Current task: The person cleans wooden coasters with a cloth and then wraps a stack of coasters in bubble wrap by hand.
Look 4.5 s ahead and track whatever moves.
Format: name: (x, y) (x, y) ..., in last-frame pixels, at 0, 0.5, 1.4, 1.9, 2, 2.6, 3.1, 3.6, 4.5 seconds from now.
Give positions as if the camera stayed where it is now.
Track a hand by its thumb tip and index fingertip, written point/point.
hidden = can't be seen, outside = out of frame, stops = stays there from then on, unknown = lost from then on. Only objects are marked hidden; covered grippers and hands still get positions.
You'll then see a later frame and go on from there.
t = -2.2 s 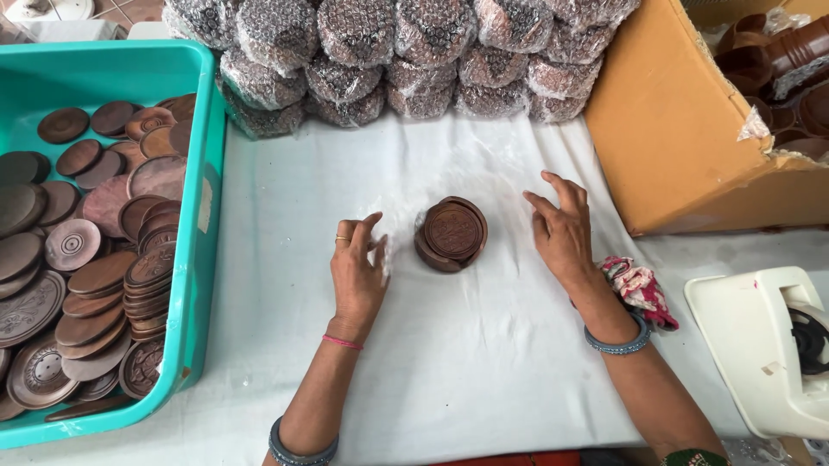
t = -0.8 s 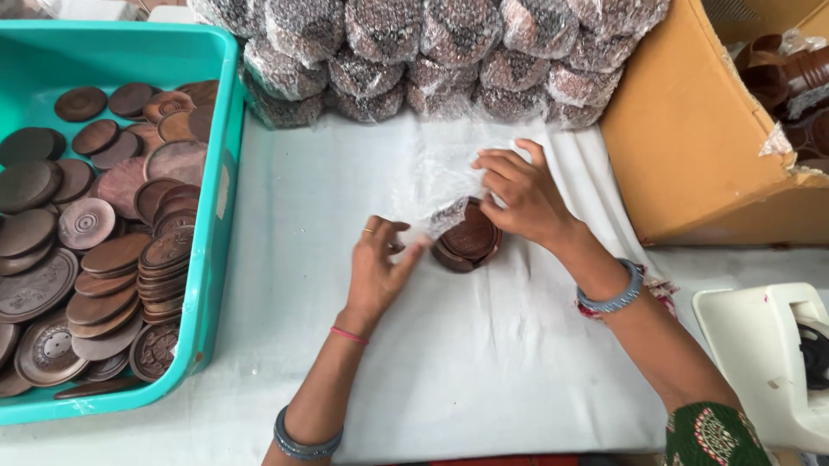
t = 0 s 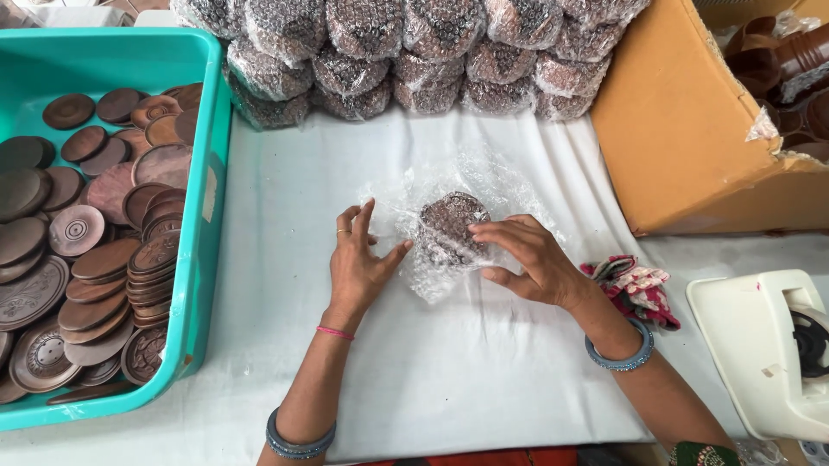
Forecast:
left hand: (412, 245)/(370, 203) (392, 257)/(374, 192) (332, 236)/(310, 180) (458, 273)/(418, 187) (448, 278)/(413, 186) (421, 301)/(404, 197) (454, 269)/(436, 196) (444, 278)/(422, 192) (462, 272)/(436, 196)
right hand: (479, 275)/(478, 242) (487, 311)/(467, 258) (445, 222)/(443, 194) (483, 198)/(460, 177) (483, 198)/(463, 178) (460, 273)/(463, 185) (458, 281)/(465, 188) (473, 235)/(481, 177) (471, 253)/(477, 192)

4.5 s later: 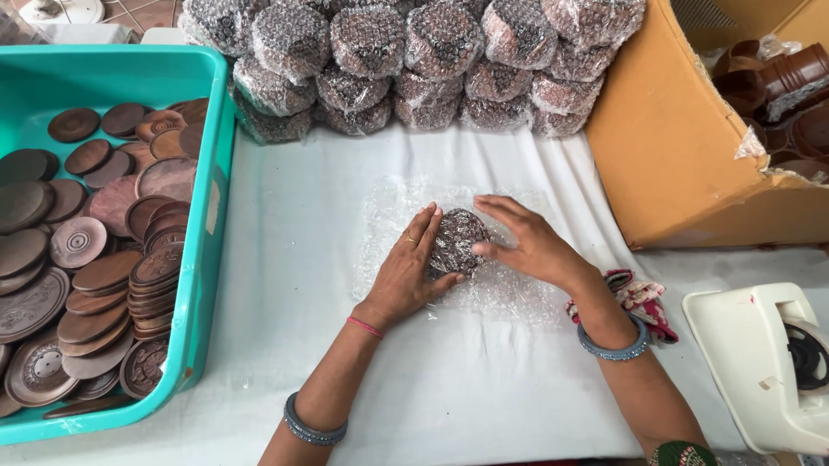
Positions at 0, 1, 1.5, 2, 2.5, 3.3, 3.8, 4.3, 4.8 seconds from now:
left hand: (463, 283)/(437, 208) (454, 298)/(429, 203) (460, 293)/(430, 204) (457, 297)/(428, 205) (456, 296)/(429, 204) (455, 289)/(436, 202) (453, 289)/(436, 220) (455, 287)/(442, 222) (454, 285)/(444, 223)
right hand: (473, 264)/(477, 204) (476, 299)/(470, 196) (474, 299)/(468, 199) (475, 297)/(464, 204) (468, 297)/(466, 204) (465, 289)/(461, 222) stops

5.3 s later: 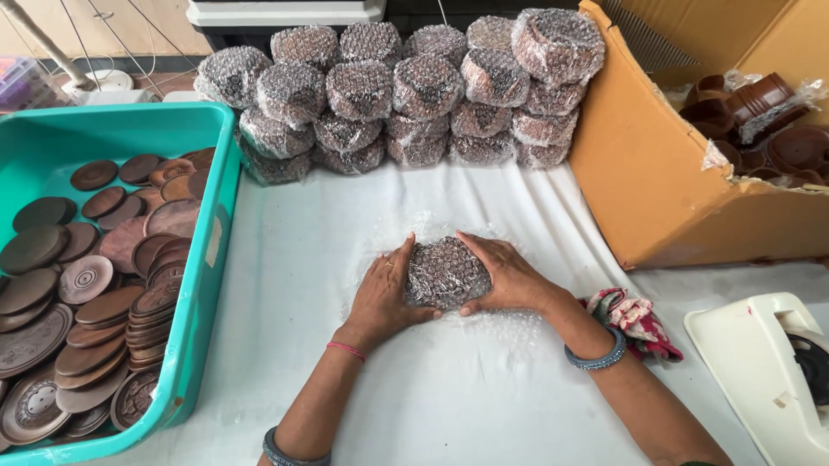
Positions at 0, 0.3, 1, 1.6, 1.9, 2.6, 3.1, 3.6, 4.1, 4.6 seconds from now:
wooden coaster set in round holder: (446, 273) (445, 273) (441, 271) (444, 286) (458, 317) (434, 291) (438, 291) (440, 287) (437, 287) (435, 281)
clear bubble wrap sheet: (447, 280) (445, 277) (444, 280) (451, 299) (453, 340) (441, 310) (452, 301) (462, 292) (445, 286) (445, 292)
left hand: (438, 320)/(409, 235) (438, 321)/(412, 239) (443, 312)/(407, 234) (434, 282)/(409, 267) (416, 305)/(411, 289) (341, 291)/(345, 268) (441, 320)/(438, 298) (451, 331)/(448, 285) (451, 358)/(446, 298) (440, 378)/(419, 353)
right hand: (463, 319)/(462, 231) (461, 317)/(459, 235) (457, 305)/(457, 245) (476, 280)/(489, 295) (488, 281)/(474, 301) (498, 323)/(488, 269) (512, 259)/(503, 262) (537, 238)/(531, 248) (498, 295)/(514, 279) (489, 337)/(489, 324)

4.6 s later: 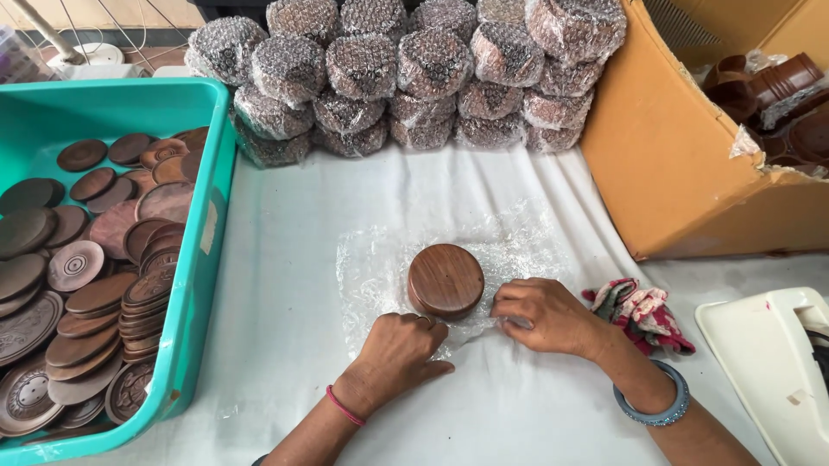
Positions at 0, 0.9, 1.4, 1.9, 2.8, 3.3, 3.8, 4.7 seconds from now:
clear bubble wrap sheet: (453, 285) (449, 274) (447, 273) (443, 270) (436, 278) (440, 283) (446, 286) (459, 292)
left hand: (448, 374)/(426, 348) (426, 304)/(419, 299) (403, 290)/(400, 294) (405, 282)/(392, 296) (397, 314)/(373, 293) (371, 314)/(363, 306) (379, 271)/(372, 269) (406, 351)/(394, 320)
right hand: (500, 333)/(499, 318) (482, 340)/(480, 300) (505, 275)/(512, 279) (484, 296)/(494, 263) (427, 278)/(420, 236) (428, 311)/(412, 272) (428, 310)/(415, 263) (438, 278)/(445, 280)

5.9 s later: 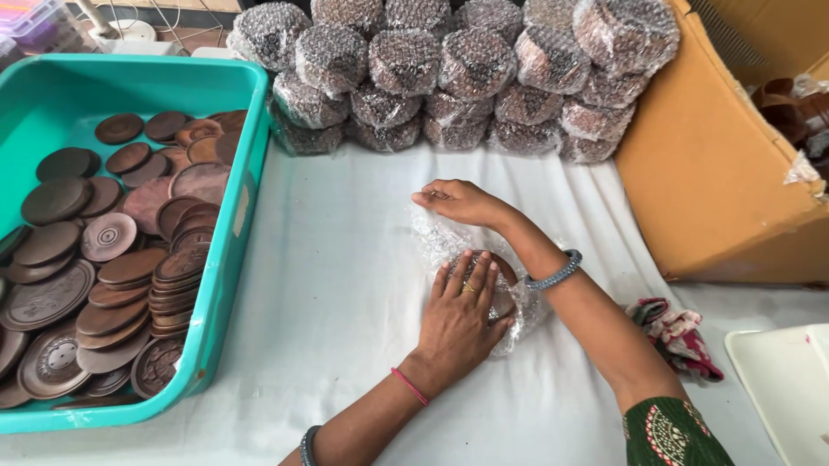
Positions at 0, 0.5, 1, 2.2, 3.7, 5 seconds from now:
wooden coaster set in round holder: (482, 287) (484, 286) (493, 288) (499, 291) (490, 300) (502, 300)
clear bubble wrap sheet: (466, 265) (493, 286) (511, 290) (523, 300) (508, 309) (526, 303)
left hand: (510, 320)/(491, 263) (508, 319)/(491, 262) (514, 322)/(497, 276) (518, 323)/(505, 268) (510, 313)/(515, 268) (516, 310)/(516, 272)
right hand: (418, 200)/(425, 191) (462, 233)/(458, 229) (506, 268)/(500, 262) (530, 258)/(531, 245) (512, 350)/(500, 309) (557, 316)/(550, 253)

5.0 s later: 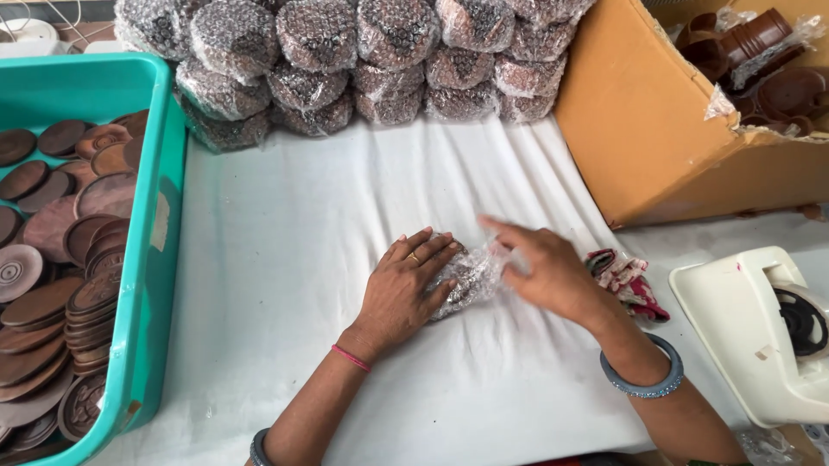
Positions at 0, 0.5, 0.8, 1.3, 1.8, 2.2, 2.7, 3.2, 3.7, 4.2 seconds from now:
wooden coaster set in round holder: (443, 274) (437, 272) (436, 270) (433, 273) (432, 273) (433, 268) (431, 270) stops
right hand: (499, 282)/(483, 219) (509, 257)/(509, 192) (497, 260)/(492, 212) (541, 266)/(499, 270) (514, 295)/(499, 263) (531, 347)/(534, 338) (486, 262)/(490, 221) (502, 300)/(480, 241) (494, 272)/(504, 256) (505, 268)/(512, 264)

